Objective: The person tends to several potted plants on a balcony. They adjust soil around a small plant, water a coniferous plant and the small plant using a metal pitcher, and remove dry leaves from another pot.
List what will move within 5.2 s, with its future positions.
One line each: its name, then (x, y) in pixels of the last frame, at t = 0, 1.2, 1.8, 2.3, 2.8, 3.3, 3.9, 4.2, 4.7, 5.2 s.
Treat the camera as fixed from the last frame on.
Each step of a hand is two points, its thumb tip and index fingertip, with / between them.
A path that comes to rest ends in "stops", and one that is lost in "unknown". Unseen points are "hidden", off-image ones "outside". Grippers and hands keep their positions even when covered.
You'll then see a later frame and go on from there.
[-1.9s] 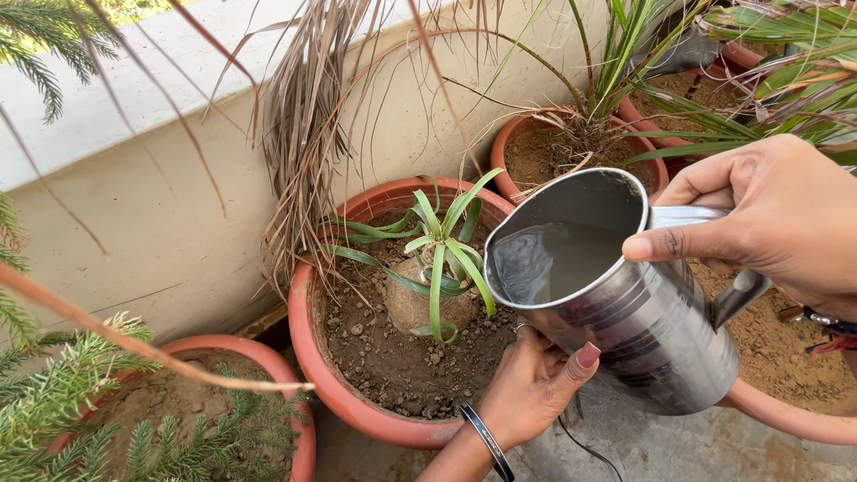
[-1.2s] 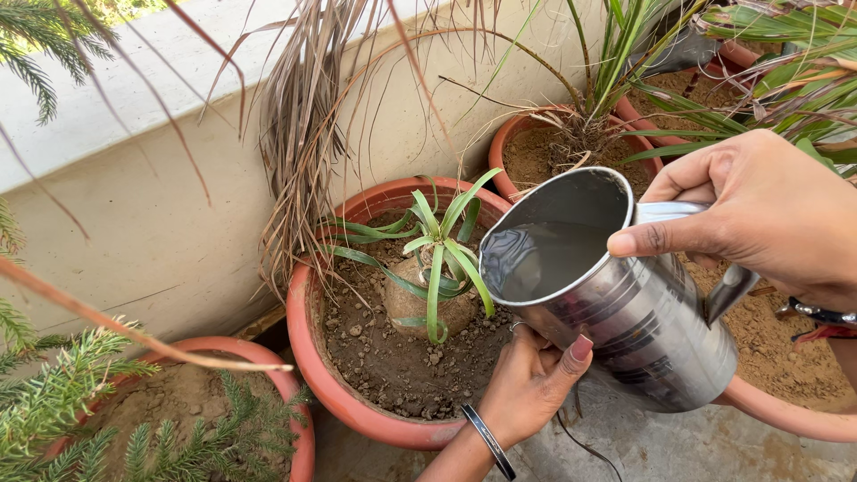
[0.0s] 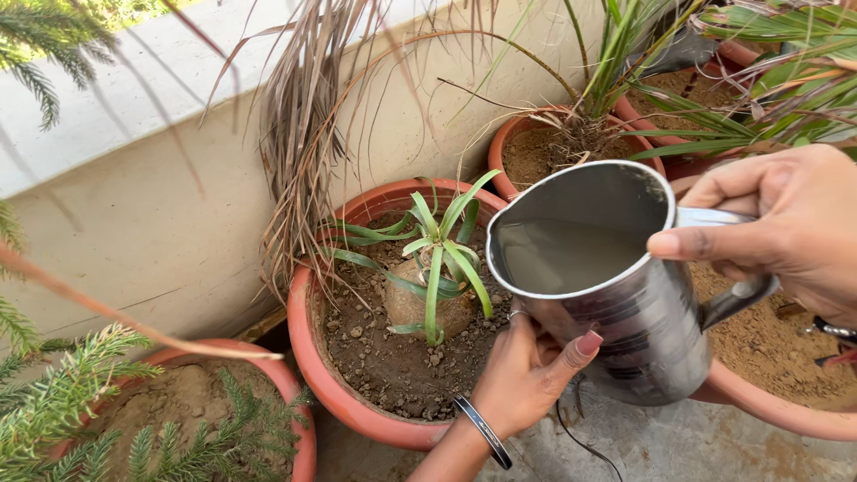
steel pitcher: (605, 284) outside outside outside outside outside outside outside outside outside
left hand: (597, 339)/(555, 298) outside outside outside outside outside outside outside (815, 430)/(818, 434) (700, 296)/(716, 296)
right hand: (665, 249)/(672, 229) outside outside outside outside outside outside outside outside (818, 357)/(827, 326)

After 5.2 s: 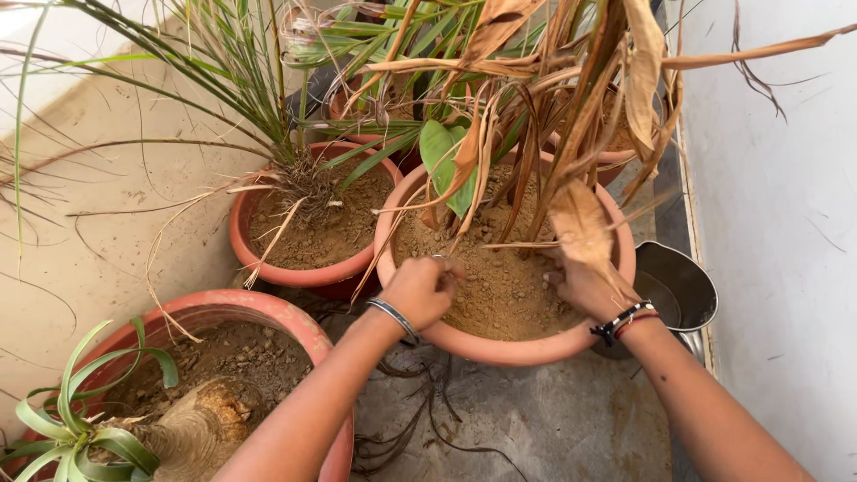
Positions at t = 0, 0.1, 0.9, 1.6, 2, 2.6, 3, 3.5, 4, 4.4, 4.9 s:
left hand: (442, 287)/(458, 277) (450, 288)/(466, 280) (479, 330)/(494, 289) (135, 211)/(158, 209) (242, 214)/(148, 195) (419, 298)/(410, 283) (413, 291)/(401, 266) (412, 290)/(408, 276) (409, 292)/(400, 269) (409, 289)/(400, 264) (403, 287)/(401, 269)
right hand: (562, 276)/(554, 246) (557, 275)/(546, 253) (505, 292)/(495, 315) (409, 344)/(403, 337) (425, 324)/(422, 326) (436, 284)/(413, 255) (429, 269)/(417, 236) (451, 243)/(430, 241) (475, 299)/(444, 290) (479, 268)/(467, 264) (454, 327)/(430, 298)

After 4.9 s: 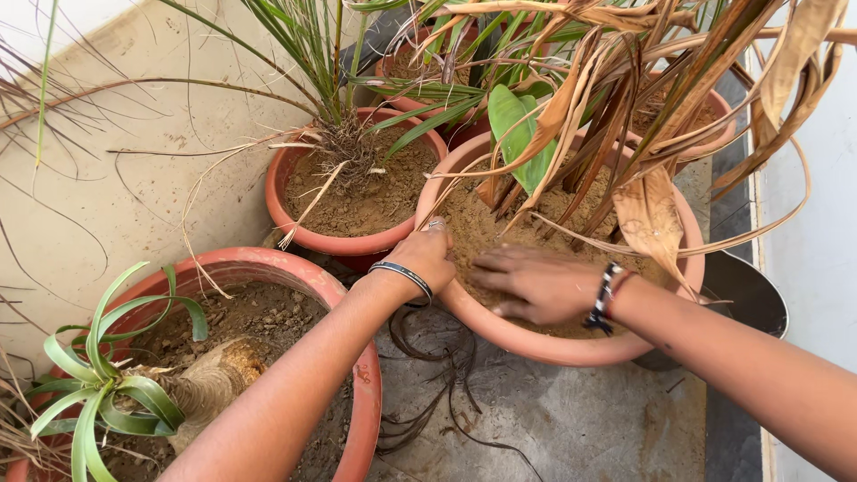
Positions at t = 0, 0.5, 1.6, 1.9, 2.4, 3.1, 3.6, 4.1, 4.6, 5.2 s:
bunch of dry leaf strands: (435, 359) (435, 359) (435, 359) (435, 359) (419, 405) (401, 386) (394, 342) (380, 327) (316, 200) (266, 164)
left hand: (443, 259)/(441, 241) (446, 257)/(441, 240) (394, 395)/(400, 348) (403, 414)/(412, 369) (410, 410)/(421, 361) (425, 406)/(435, 352) (428, 394)/(439, 336) (451, 347)/(443, 242) (366, 198)/(379, 209) (310, 210)/(304, 175)
right hand: (497, 305)/(472, 272) (519, 243)/(530, 237) (456, 373)/(453, 367) (449, 356)/(431, 333) (478, 390)/(453, 369) (404, 339)/(405, 326) (424, 347)/(433, 330) (441, 290)/(436, 269) (420, 206)/(383, 153) (375, 308)/(378, 294)

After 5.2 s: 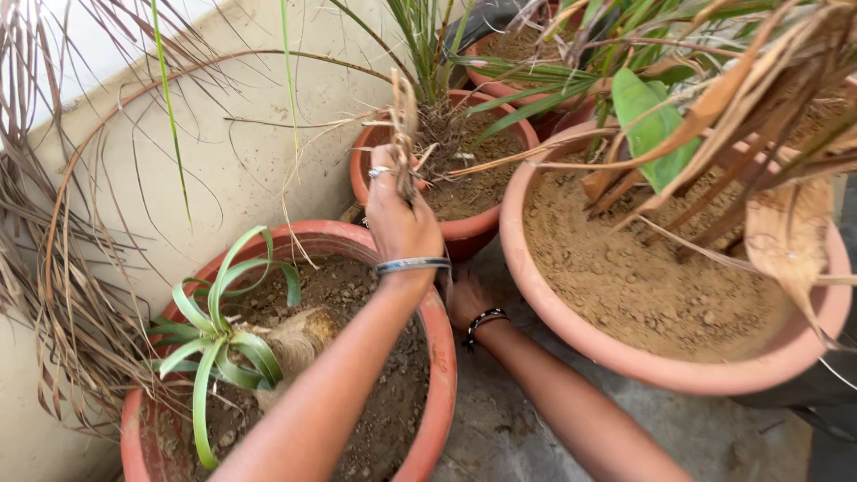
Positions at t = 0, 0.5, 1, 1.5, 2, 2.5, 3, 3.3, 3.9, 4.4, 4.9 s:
bunch of dry leaf strands: (403, 141) (404, 146) (457, 129) (525, 181) (344, 78) (311, 79) (384, 47) (508, 154) (504, 119) (429, 85) (482, 160)
left hand: (406, 189)/(406, 155) (408, 190)/(407, 159) (451, 162)/(455, 140) (530, 206)/(515, 175) (327, 48)/(366, 82) (251, 7)/(306, 44) (385, 85)/(374, 76) (490, 178)/(465, 166) (485, 181)/(472, 145) (427, 144)/(391, 128) (455, 194)/(403, 209)
right hand: (440, 292)/(443, 279) (462, 301)/(465, 303) (488, 273)/(491, 283) (583, 176)/(554, 176) (481, 199)/(497, 127) (427, 213)/(438, 216) (493, 205)/(510, 199) (515, 198)/(509, 187) (505, 136)/(490, 141) (525, 213)/(509, 186) (528, 119)/(500, 100)

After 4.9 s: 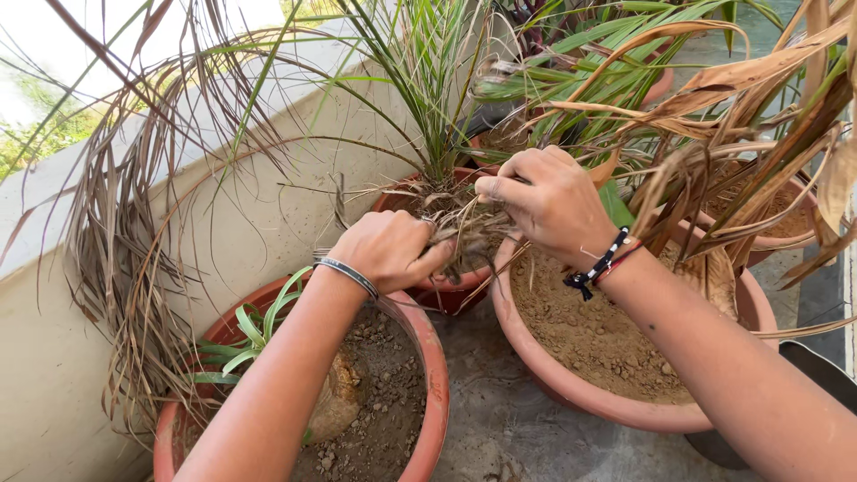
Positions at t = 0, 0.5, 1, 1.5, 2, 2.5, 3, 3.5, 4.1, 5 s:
bunch of dry leaf strands: (466, 228) (460, 164) (453, 197) (518, 197) (451, 154) (457, 154) (286, 155) outside hidden hidden
left hand: (450, 248)/(411, 257) (438, 161)/(429, 195) (440, 209)/(410, 233) (487, 208)/(472, 221) (442, 168)/(425, 158) (450, 162)/(435, 144) (286, 191)/(289, 178) outside (59, 168)/(54, 155) (432, 264)/(426, 255)
right hand: (503, 200)/(484, 187) (460, 217)/(454, 218) (509, 205)/(493, 194) (496, 199)/(482, 199) (465, 181)/(467, 208) (469, 172)/(478, 201) (316, 203)/(312, 227) (184, 259)/(171, 260) (216, 252)/(215, 259) (478, 239)/(474, 245)

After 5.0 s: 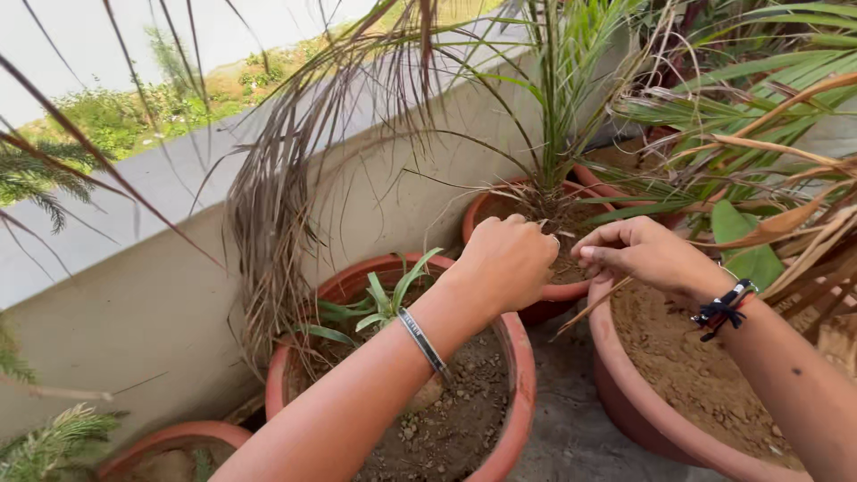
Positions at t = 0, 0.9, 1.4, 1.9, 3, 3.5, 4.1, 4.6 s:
left hand: (541, 273)/(534, 263) (582, 243)/(575, 239) (563, 174)/(559, 172) (543, 191)/(543, 187) (627, 337)/(606, 324) (632, 321)/(623, 309) (598, 284)/(599, 281) (596, 335)/(583, 334)
right hand: (586, 255)/(577, 260) (659, 368)/(653, 346) (705, 304)/(706, 300) (701, 285)/(702, 281) (702, 345)/(683, 322) (684, 333)/(681, 316) (652, 311)/(636, 306) (657, 354)/(647, 340)

